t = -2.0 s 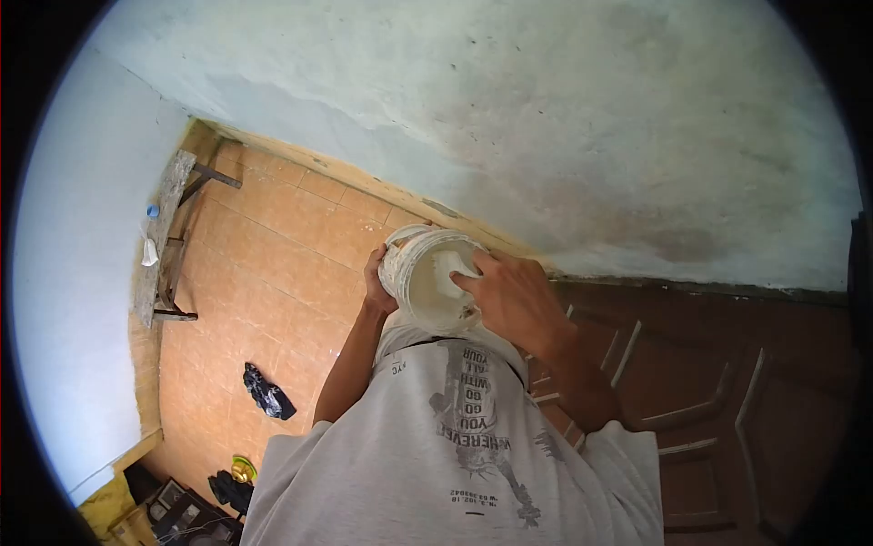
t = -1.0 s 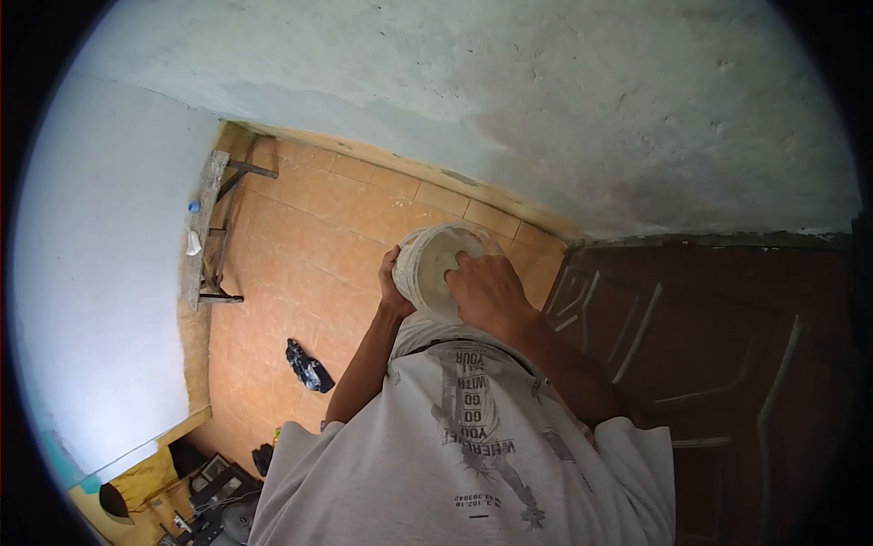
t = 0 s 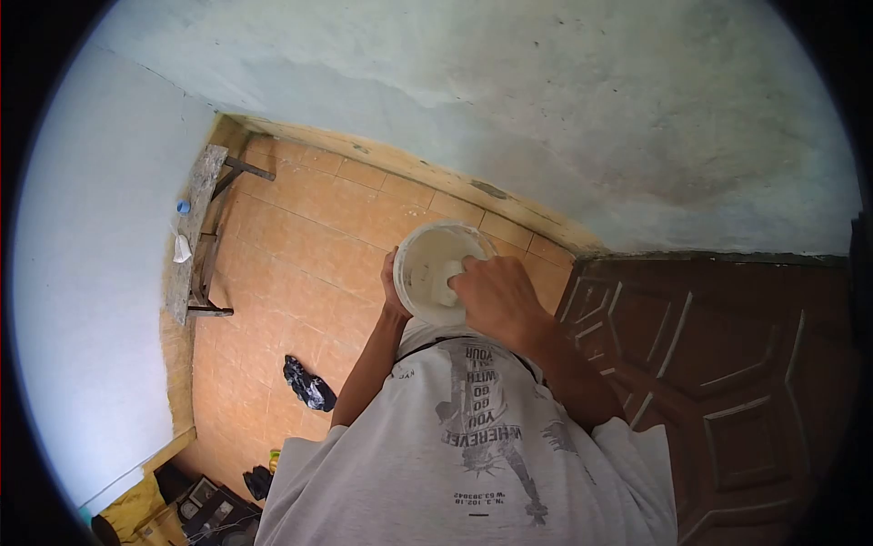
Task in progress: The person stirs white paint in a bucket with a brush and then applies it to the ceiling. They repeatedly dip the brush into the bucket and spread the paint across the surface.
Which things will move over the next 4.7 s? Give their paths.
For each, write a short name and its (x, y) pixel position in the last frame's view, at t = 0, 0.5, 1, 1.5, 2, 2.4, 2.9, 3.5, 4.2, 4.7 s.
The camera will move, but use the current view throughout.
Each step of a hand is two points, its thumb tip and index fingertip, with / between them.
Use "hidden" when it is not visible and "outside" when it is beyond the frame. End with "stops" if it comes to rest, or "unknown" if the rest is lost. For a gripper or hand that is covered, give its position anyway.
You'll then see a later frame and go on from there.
white plastic paint bucket: (442, 272) (411, 276) (408, 279) (410, 291) (414, 296) (413, 296) (414, 279) (395, 238) (409, 196) (438, 178)
wide paint brush: (450, 280) (401, 264) (386, 276) (398, 279) (402, 285) (405, 291) (394, 287) (453, 227) (553, 144) (575, 104)
left hand: (393, 252)/(427, 244) (364, 237)/(403, 233) (369, 242)/(402, 244) (367, 254)/(402, 255) (364, 262)/(396, 262) (375, 260)/(408, 260) (368, 252)/(405, 249) (355, 225)/(391, 217) (374, 178)/(409, 175) (400, 157)/(436, 157)
right hand: (472, 296)/(464, 289) (403, 291)/(401, 283) (393, 288)/(405, 286) (405, 304)/(408, 293) (406, 310)/(406, 303) (423, 317)/(425, 307) (407, 299)/(416, 294) (477, 265)/(469, 263) (544, 154)/(531, 159) (566, 116)/(552, 131)

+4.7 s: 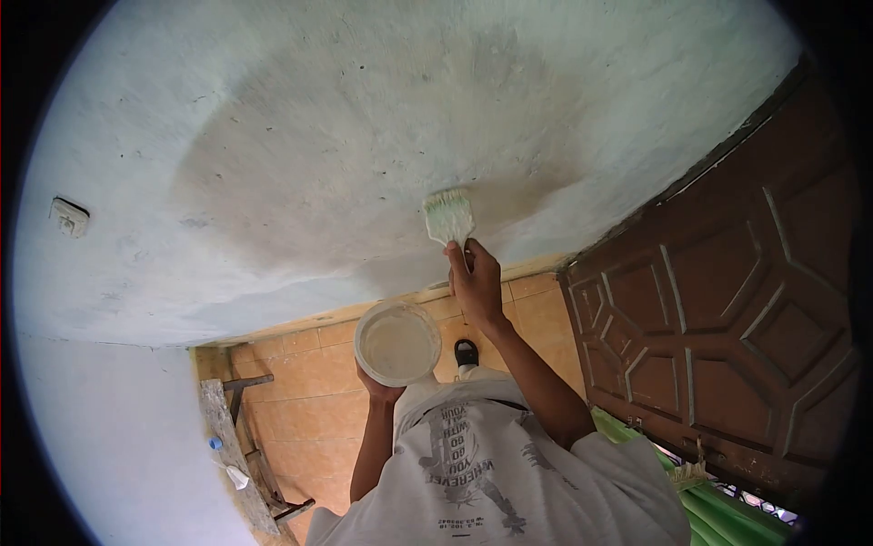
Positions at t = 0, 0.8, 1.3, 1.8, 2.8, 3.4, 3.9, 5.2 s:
white plastic paint bucket: (397, 344) (383, 322) (381, 338) (372, 343) (374, 339) (367, 348) (382, 343) (372, 339)
wide paint brush: (450, 224) (439, 205) (451, 228) (457, 254) (453, 219) (457, 258) (463, 204) (454, 251)
left hand: (357, 349)/(383, 328) (344, 324)/(371, 306) (342, 342)/(368, 322) (340, 349)/(366, 328) (336, 347)/(365, 325) (330, 354)/(360, 330) (342, 349)/(373, 327) (336, 345)/(369, 321)
right hand: (450, 245)/(450, 261) (440, 233)/(436, 248) (450, 242)/(444, 261) (455, 261)/(451, 279) (454, 234)/(445, 254) (458, 265)/(455, 284) (464, 225)/(458, 247) (455, 263)/(459, 275)

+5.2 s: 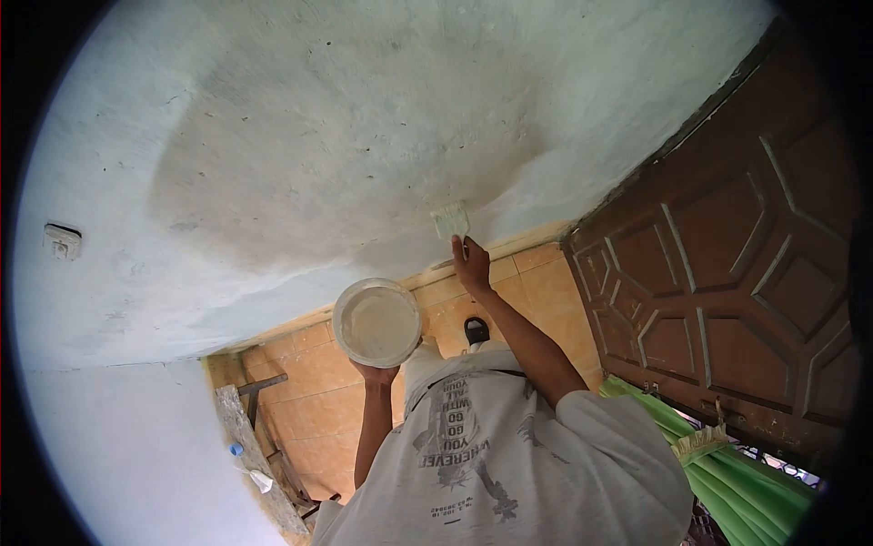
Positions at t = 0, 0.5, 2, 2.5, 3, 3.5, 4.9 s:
wide paint brush: (452, 225) (456, 227) (464, 237) (464, 229) (468, 226) (467, 240) (446, 224)

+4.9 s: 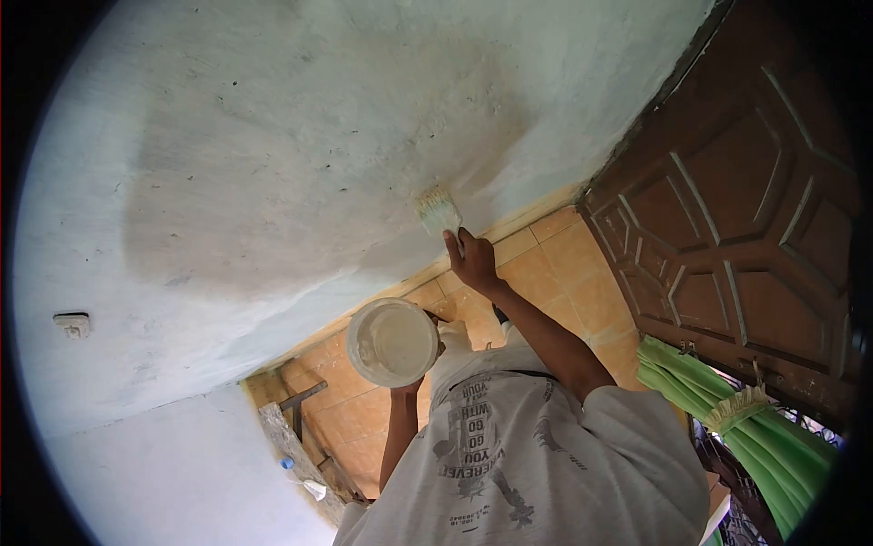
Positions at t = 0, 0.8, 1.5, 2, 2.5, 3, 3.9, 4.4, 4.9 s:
white plastic paint bucket: hidden hidden hidden hidden hidden (395, 339) (394, 375) (400, 396) (409, 389)
wide paint brush: (441, 216) (465, 209) (471, 213) (421, 201) (463, 226) (429, 206) (413, 183) (452, 217) (468, 227)
right hand: (445, 235)/(455, 246) (469, 224)/(476, 241) (471, 224)/(476, 243) (431, 228)/(442, 243) (465, 236)/(471, 254) (434, 221)/(433, 242) (419, 201)/(433, 230) (456, 228)/(464, 248) (473, 236)/(477, 247)

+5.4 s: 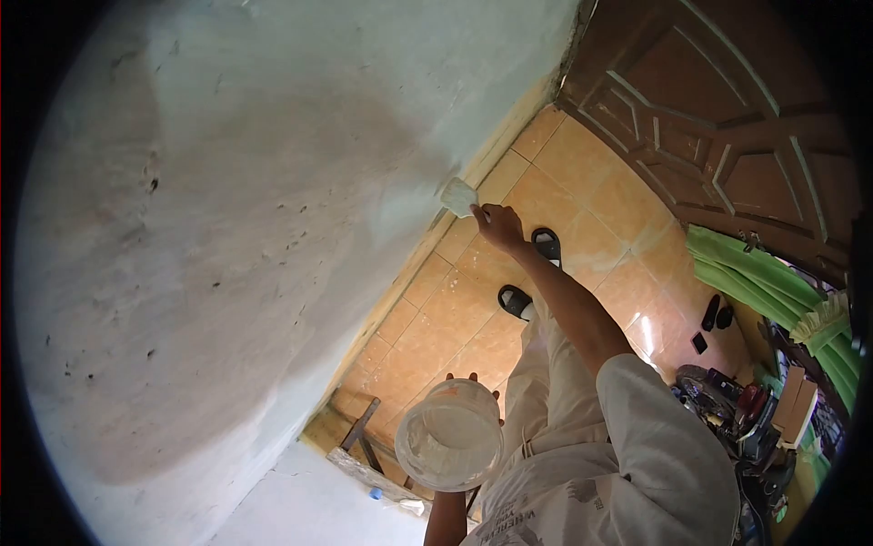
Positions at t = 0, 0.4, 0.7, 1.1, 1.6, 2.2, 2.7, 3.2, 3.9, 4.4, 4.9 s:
white plastic paint bucket: (450, 437) (453, 420) (448, 422) (448, 430) (423, 462) (382, 464) (372, 470) (372, 469) (380, 469) stops
wide paint brush: (461, 199) (490, 177) (476, 167) (461, 158) (514, 262) (259, 377) (251, 325) (174, 407) (250, 336) (233, 326) (156, 419)
left hand: (422, 411)/(451, 377) (428, 387)/(457, 356) (420, 393)/(451, 363) (424, 404)/(455, 369) (388, 445)/(423, 410) (352, 480)/(358, 454) (348, 487)/(347, 460) (344, 483)/(348, 458) (352, 486)/(358, 458) stops
right hand: (471, 206)/(482, 219) (493, 183)/(501, 196) (479, 174)/(491, 186) (471, 172)/(486, 193) (533, 287)/(540, 307) (304, 426)/(340, 397) (275, 360)/(315, 354) (200, 434)/(251, 430) (263, 357)/(312, 361) (259, 357)/(309, 354) (183, 450)/(247, 442)

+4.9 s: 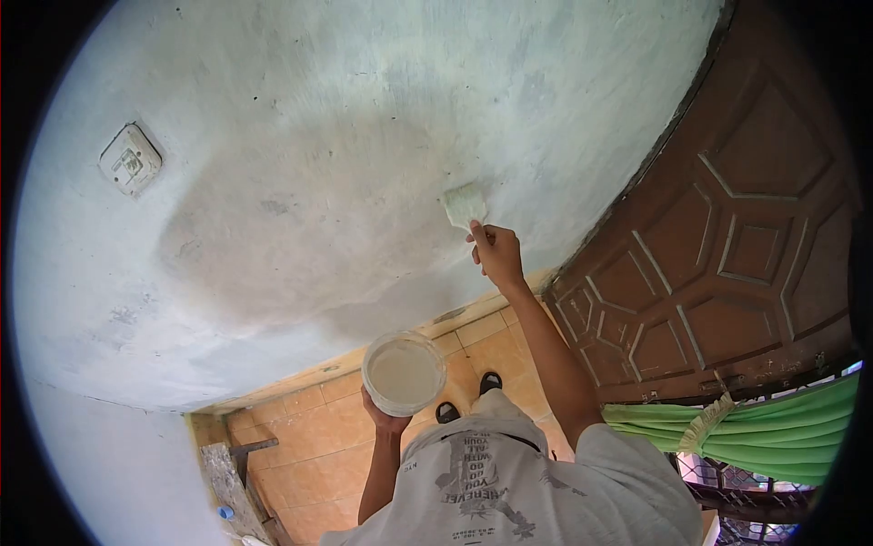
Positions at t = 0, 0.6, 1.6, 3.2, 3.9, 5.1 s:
wide paint brush: (465, 209) (464, 244) (461, 224) (458, 217) (461, 240) (463, 269)
right hand: (472, 221)/(470, 246) (466, 254)/(465, 276) (464, 230)/(464, 254) (463, 231)/(465, 253) (462, 246)/(465, 268) (466, 270)/(468, 291)

